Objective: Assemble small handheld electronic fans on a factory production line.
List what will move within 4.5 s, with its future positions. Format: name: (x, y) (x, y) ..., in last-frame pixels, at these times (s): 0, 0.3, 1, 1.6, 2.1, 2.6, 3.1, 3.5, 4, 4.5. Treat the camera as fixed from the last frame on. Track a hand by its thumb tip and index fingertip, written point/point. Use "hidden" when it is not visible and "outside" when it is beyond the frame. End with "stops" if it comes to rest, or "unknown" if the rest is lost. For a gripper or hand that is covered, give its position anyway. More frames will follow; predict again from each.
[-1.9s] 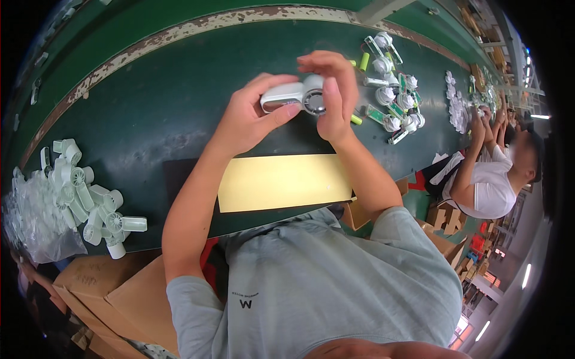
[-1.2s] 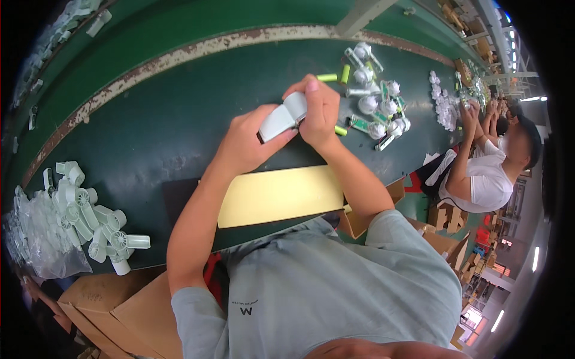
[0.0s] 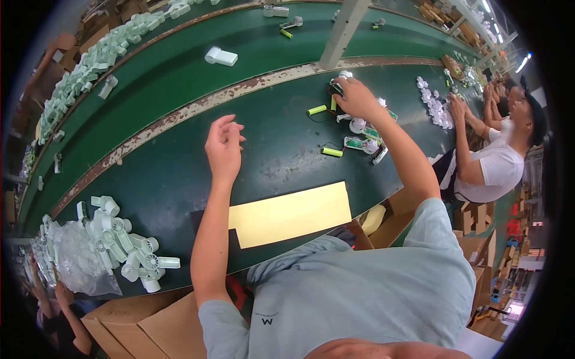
mint fan housing: hidden hidden (140, 238) (207, 131) (210, 132) (243, 126) (235, 118) (230, 109) (239, 111) (251, 108)
fan motor assembly with battery: (341, 92) (327, 91) (269, 142) (284, 114) (257, 152) (259, 144) (259, 154) (242, 164) (245, 166) (248, 163)
left hand: (235, 124)/(234, 117) (224, 130)/(219, 119) (131, 245)/(134, 234) (204, 124)/(216, 117) (195, 126)/(219, 120) (242, 127)/(250, 119) (244, 125)/(229, 108) (231, 115)/(234, 101) (240, 116)/(237, 97) (248, 122)/(253, 102)
right hand: (339, 93)/(339, 79) (323, 89)/(323, 83) (260, 154)/(252, 140) (265, 131)/(256, 102) (251, 163)/(244, 138) (262, 150)/(258, 128) (264, 157)/(260, 142) (254, 220)/(259, 216) (242, 232)/(240, 224) (278, 219)/(268, 207)

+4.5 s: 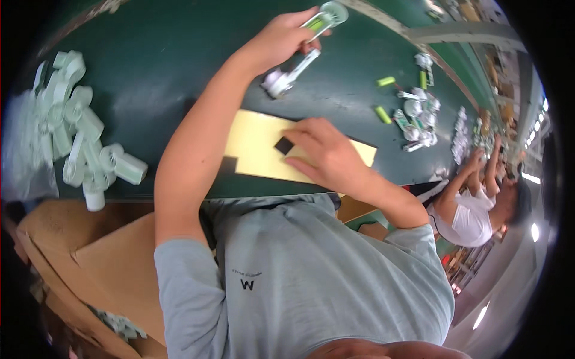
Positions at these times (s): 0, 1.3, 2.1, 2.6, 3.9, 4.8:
mint fan housing: (323, 21) (317, 70) (326, 66) (324, 22) (325, 61) (320, 60)
fan motor assembly with battery: (289, 75) (275, 100) (273, 98) (301, 74) (333, 41) (326, 48)
black foam pad: (284, 145) (317, 68) (314, 64) hidden hidden hidden
left hand: (312, 32)/(325, 17) (307, 71)/(332, 66) (308, 66)/(330, 62) (311, 29)/(323, 15) (304, 42)/(321, 46) (324, 57)/(327, 47)
right hand: (291, 157)/(288, 138) (333, 74)/(333, 68) (348, 72)/(343, 53) (277, 106)/(313, 79) (353, 51)/(348, 35) (344, 64)/(338, 43)

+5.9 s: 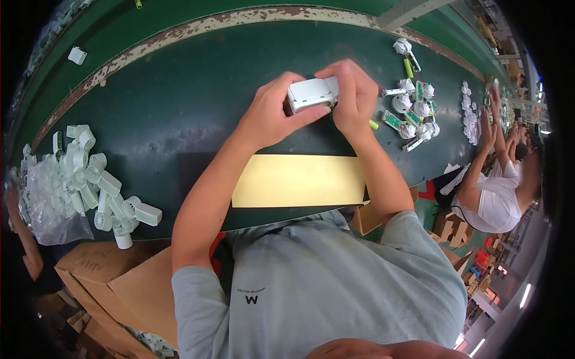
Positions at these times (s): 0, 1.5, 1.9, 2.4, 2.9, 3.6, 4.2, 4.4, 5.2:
mint fan housing: (312, 94) (340, 100) (338, 103) (345, 112) (344, 94) (340, 93) (321, 96) (229, 64) hidden
fan motor assembly with battery: (314, 105) (349, 86) (350, 87) (350, 90) (350, 93) (303, 75) (252, 61) (233, 58) hidden
left hand: (320, 108)/(306, 87) (306, 93)/(310, 106) (324, 123)/(317, 96) (328, 130)/(324, 104) (297, 92)/(312, 82) (322, 116)/(315, 88) (319, 102)/(311, 80) (251, 47)/(249, 43) (273, 37)/(271, 27)
right hand: (345, 63)/(321, 75) (356, 80)/(337, 82) (356, 85)/(330, 87) (360, 83)/(333, 94) (337, 66)/(311, 72) (351, 69)/(325, 73) (346, 55)/(323, 69) (293, 35)/(285, 40) (362, 124)/(358, 103)

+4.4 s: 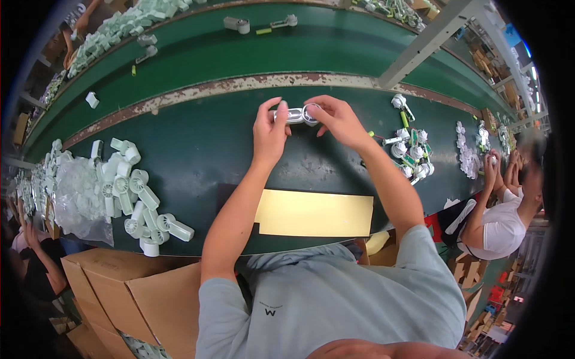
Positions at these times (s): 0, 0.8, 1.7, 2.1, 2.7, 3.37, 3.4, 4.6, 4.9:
mint fan housing: (296, 117) (366, 20) stops
fan motor assembly with battery: (297, 114) (365, 17) (365, 17) (365, 17) (365, 17) (365, 17) (365, 17) (365, 17) hidden
mint fan housing: (176, 228) (176, 228) (179, 192) (206, 128) (272, 112) (297, 125) (297, 124) (293, 125) (287, 118)
fan motor assembly with battery: hidden hidden hidden (395, 135) (383, 123) (320, 150) (321, 148) (312, 149) (311, 162)
fan motor assembly with battery: (397, 147) hidden hidden hidden (376, 152) (337, 135) stops
left hand: (286, 107)/(283, 103) (302, 101)/(300, 92) (177, 206)/(168, 193) (200, 141)/(197, 129) (261, 92)/(274, 99) (298, 116)/(305, 110) (299, 117)/(302, 108) (276, 105)/(303, 120) (287, 108)/(290, 107)
right hand: (317, 99)/(310, 103) (369, 172)/(366, 155) (381, 149)/(377, 142) (382, 133)/(382, 122) (370, 116)/(368, 107) (308, 153)/(306, 138) (309, 151)/(308, 135) (312, 151)/(300, 131) (313, 171)/(302, 150)

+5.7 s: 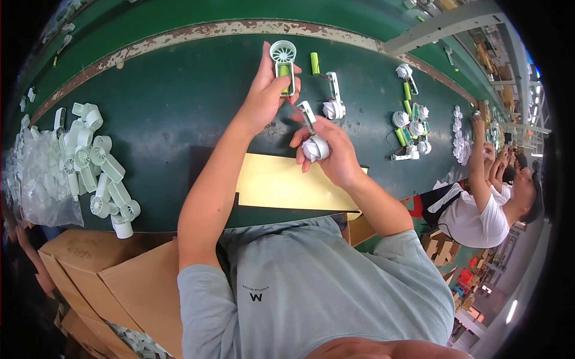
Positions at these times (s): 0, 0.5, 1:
fan motor assembly with battery: (313, 136) (288, 113) (292, 119)
left hand: (288, 72)/(276, 43) (279, 59)/(282, 40) (296, 63)/(295, 46)
right hand: (317, 121)/(293, 118) (306, 154)/(306, 130) (240, 201)/(239, 191)

